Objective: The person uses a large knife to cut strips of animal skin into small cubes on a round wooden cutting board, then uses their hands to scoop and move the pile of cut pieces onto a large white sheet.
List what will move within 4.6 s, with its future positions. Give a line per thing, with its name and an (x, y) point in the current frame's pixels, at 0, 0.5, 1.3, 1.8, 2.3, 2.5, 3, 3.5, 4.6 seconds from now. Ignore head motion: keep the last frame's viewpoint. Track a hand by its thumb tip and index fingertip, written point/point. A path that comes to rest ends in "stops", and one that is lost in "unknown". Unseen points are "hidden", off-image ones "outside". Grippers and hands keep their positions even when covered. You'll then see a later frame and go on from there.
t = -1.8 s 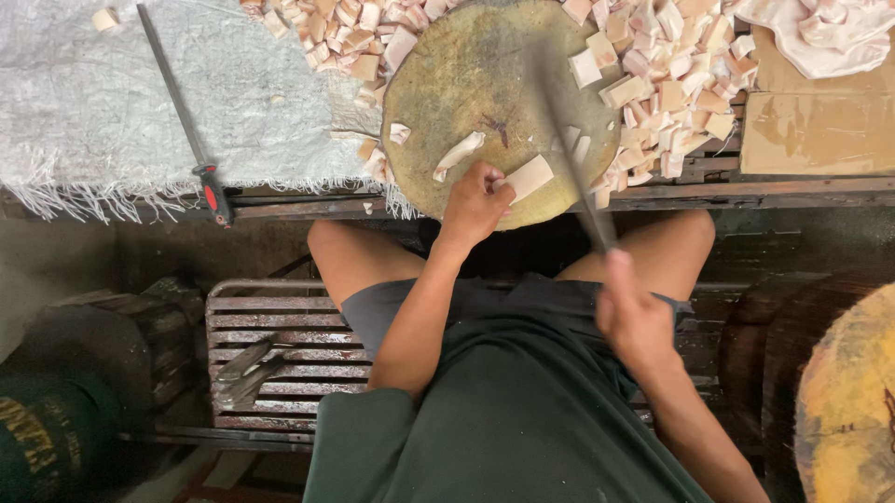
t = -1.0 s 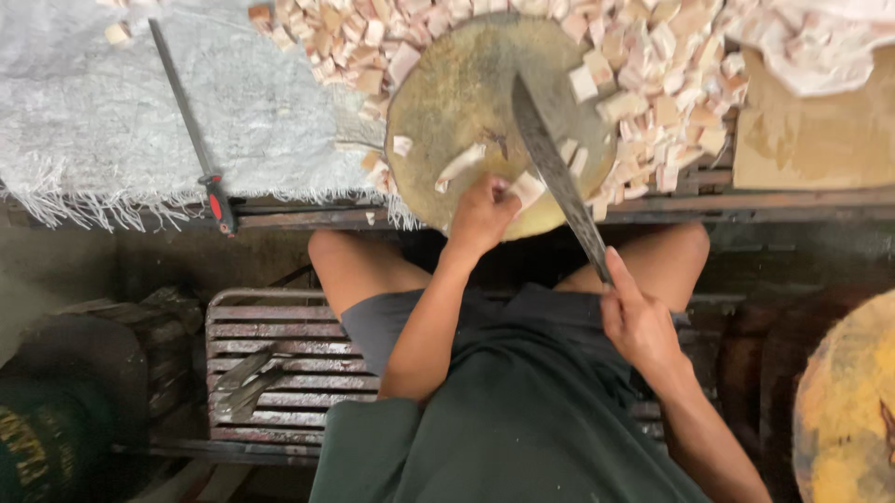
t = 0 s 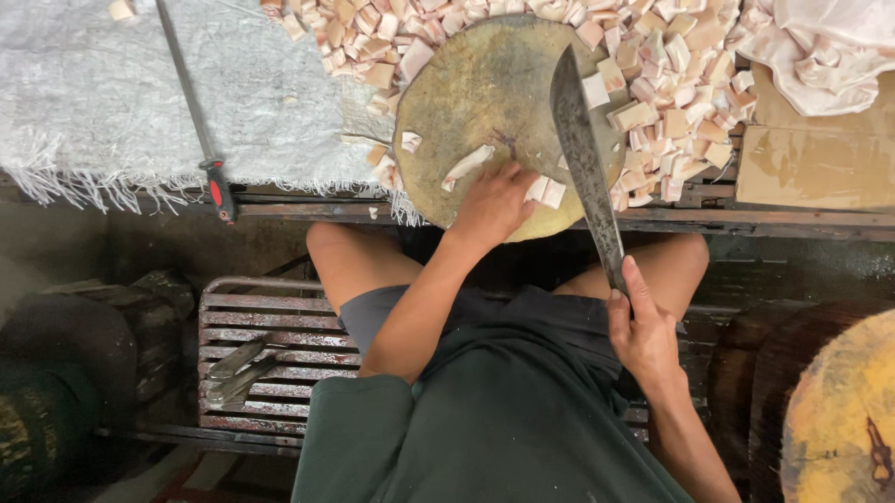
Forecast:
large machete knife: (590, 179) (562, 216) (603, 141) (675, 118) (609, 150) (610, 180) (607, 173) (583, 203) (583, 143)
narrow whitish skin strip: (468, 165) (468, 165) (468, 165) (468, 165) (479, 141) (502, 156) (547, 185) (536, 189) hidden
short pink skin strip: (414, 60) (414, 60) (414, 60) (414, 60) (414, 60) (414, 60) (414, 60) (414, 60) (417, 42)
left hand: (531, 206)/(533, 175) (536, 210)/(524, 185) (566, 195)/(560, 152) outside (484, 174)/(462, 145) (500, 170)/(491, 160) (526, 191)/(514, 186) (522, 198)/(516, 197) (415, 49)/(405, 36)
right hand: (617, 296)/(630, 258) (600, 319)/(605, 276) (619, 218)/(625, 172) (655, 210)/(685, 173) (611, 222)/(628, 185) (609, 239)/(618, 203) (629, 272)/(648, 233) (619, 307)/(624, 262) (627, 244)/(631, 205)

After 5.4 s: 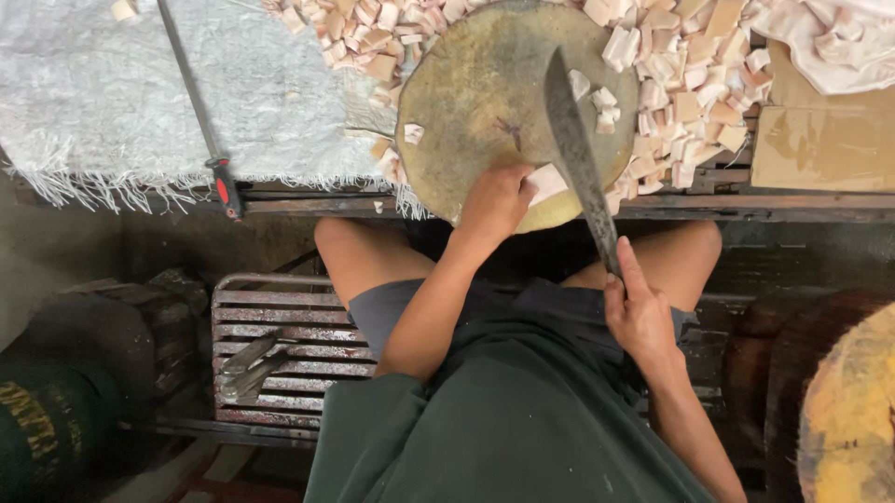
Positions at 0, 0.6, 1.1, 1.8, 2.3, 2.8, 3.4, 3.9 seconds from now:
large machete knife: (587, 182) (578, 196) (552, 188) (595, 175) (599, 50) outside stops
left hand: (533, 188)/(532, 174) (531, 202)/(525, 185) (536, 205)/(527, 179) (475, 204)/(466, 183) (549, 55)/outside outside outside outside
right hand: (614, 282)/(628, 239) (615, 303)/(621, 258) (598, 297)/(599, 253) (660, 251)/(652, 214) (643, 120)/(656, 87) outside outside outside

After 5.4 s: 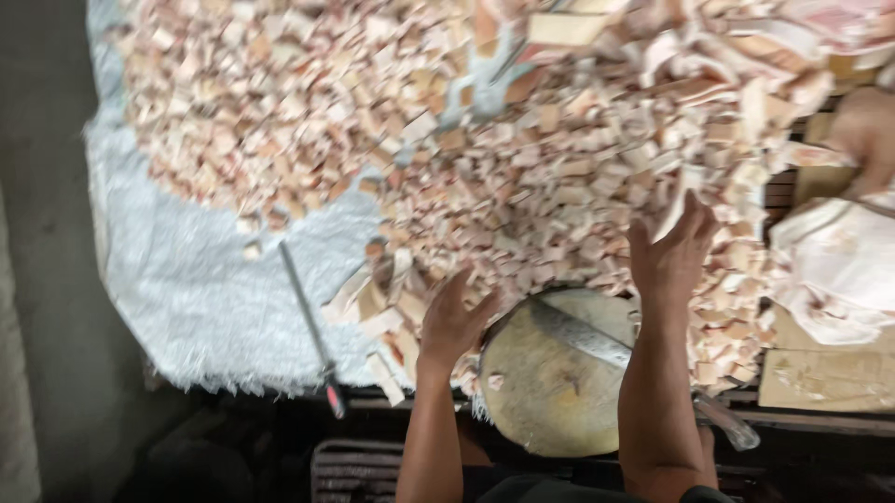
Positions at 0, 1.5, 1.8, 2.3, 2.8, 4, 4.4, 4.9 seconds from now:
large machete knife: (618, 356) (618, 356) (618, 356) (618, 356) (618, 356) (661, 385) (668, 395) (659, 414)
bunch of skin strips: (727, 63) (757, 45) (757, 83) (422, 346) (368, 295) (444, 365) stops
skin strip with red stain: hidden (704, 43) (700, 81) (389, 384) (346, 318) (544, 383) (589, 403) (608, 417)
left hand: (496, 298)/(467, 271) (755, 39)/(738, 61) (776, 75)/(767, 63) (426, 351)/(429, 345) (372, 306)/(380, 300) (552, 398)/(545, 379) (578, 414)/(576, 395) (587, 438)/(590, 413)
right hand: (637, 224)/(691, 194) (786, 39)/(779, 19) (797, 83)/(788, 52) (444, 321)/(439, 292) (381, 319)/(374, 294) (708, 423)/(704, 380) (706, 447)/(706, 396) (700, 478)/(707, 456)

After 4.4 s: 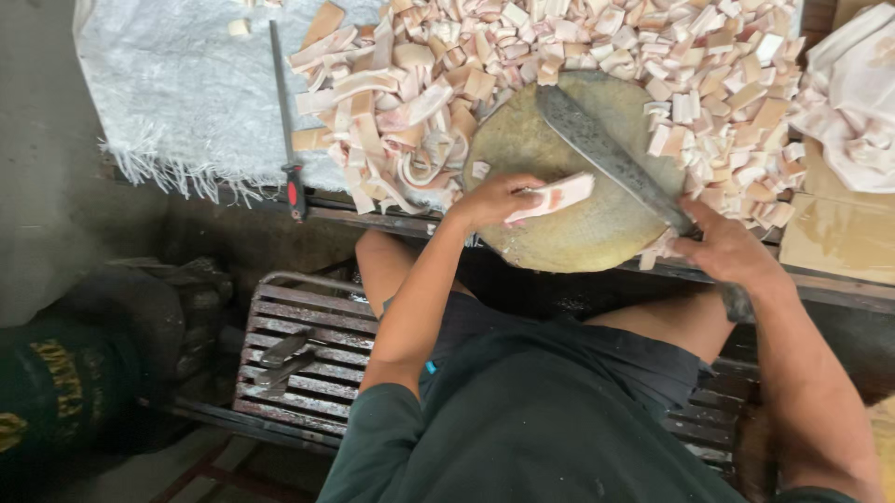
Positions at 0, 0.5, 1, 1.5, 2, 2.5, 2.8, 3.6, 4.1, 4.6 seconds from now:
large machete knife: (643, 189) (631, 210) (693, 212) (666, 219) (624, 231) (600, 239) (721, 219) (561, 237) (583, 222) (614, 159)
bunch of skin strips: (392, 119) (392, 119) (392, 119) (392, 119) (392, 119) (392, 119) (392, 119) (392, 119) (392, 119) (368, 79)
skin strip with red stain: (554, 196) (572, 211) (570, 212) (558, 218) (557, 220) (551, 222) (551, 219) (536, 223) hidden hidden
left hand: (539, 200)/(542, 192) (545, 233)/(553, 207) (547, 234)/(557, 215) (544, 237)/(552, 216) (550, 238)/(547, 214) (539, 244)/(538, 226) (539, 242)/(536, 226) (535, 245)/(527, 230) (411, 131)/(378, 102) (342, 57)/(291, 47)
right hand: (674, 248)/(686, 203) (660, 283)/(673, 262) (676, 321)/(704, 288) (666, 333)/(693, 297) (644, 328)/(661, 289) (634, 333)/(641, 291) (672, 334)/(708, 310) (610, 327)/(613, 285) (633, 308)/(632, 270) (624, 219)/(635, 189)

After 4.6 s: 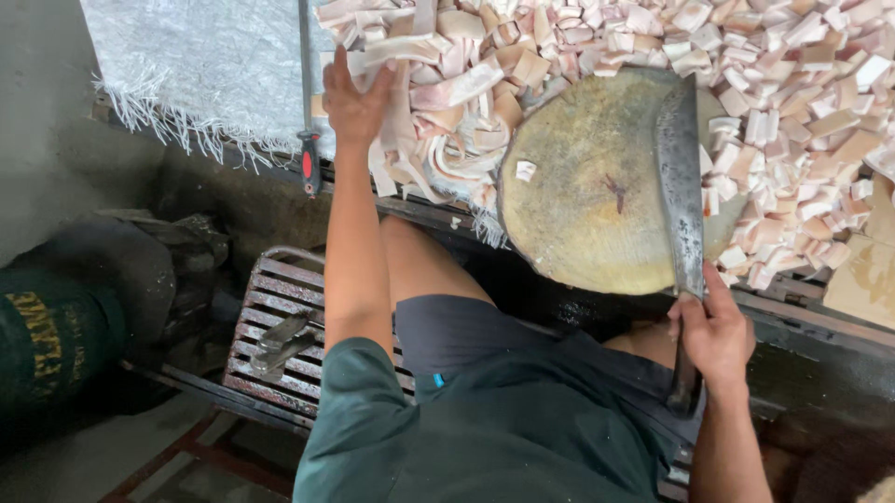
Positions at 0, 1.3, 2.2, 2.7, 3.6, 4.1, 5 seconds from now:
large machete knife: (685, 231) (652, 163) (652, 163) (652, 163) (676, 206) (680, 242) (689, 281)
sharpening steel with red and black handle: (306, 84) (306, 84) (332, 49) (318, 69) stops
bunch of skin strips: (420, 98) (434, 43) (437, 82) (447, 108) stops
short tan skin strip: (319, 105) (319, 105) (359, 112) (387, 117) (603, 189) (619, 237) (610, 248)
long cream skin strip: hidden hidden hidden (578, 85) (568, 143) stops
left hand: (394, 67)/(336, 46) (461, 48)/(451, 41) (357, 103)/(352, 82) (400, 112)/(409, 106) (585, 202)/(592, 173) (605, 256)/(615, 225) (596, 266)/(600, 244)
right hand: (688, 302)/(705, 268) (464, 84)/(498, 28) (450, 30)/outside (585, 35)/outside (685, 282)/(713, 260) (669, 341)/(699, 312) (688, 393)/(721, 357)

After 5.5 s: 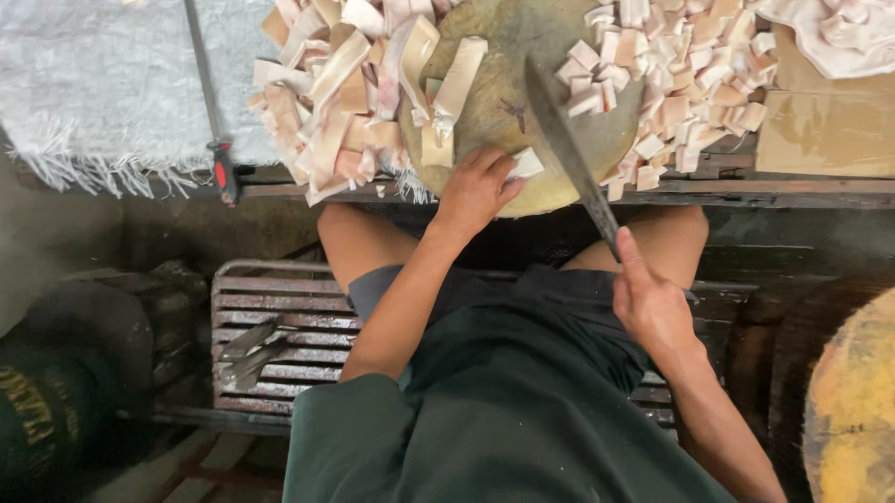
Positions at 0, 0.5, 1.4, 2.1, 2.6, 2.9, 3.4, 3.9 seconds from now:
large machete knife: (578, 170) (549, 188) (545, 209) (609, 126) (583, 158) (584, 150) (562, 160) (536, 168)
short tan skin strip: (523, 165) (510, 177) (494, 175) hidden hidden hidden hidden hidden
long cream skin strip: (459, 78) (459, 78) (459, 78) (494, 117) (518, 163) (520, 157) (515, 161) (505, 162)
left hand: (521, 188)/(512, 170) (505, 195)/(497, 174) (401, 76)/(396, 52) (493, 126)/(488, 134) (482, 166)/(472, 160) (480, 163)/(479, 159) stops
right hand: (621, 281)/(627, 232) (603, 283)/(602, 238) (613, 286)/(606, 246) (629, 209)/(643, 169) (620, 256)/(629, 212) (622, 263)/(637, 224) (609, 269)/(620, 226) (597, 267)/(599, 224)

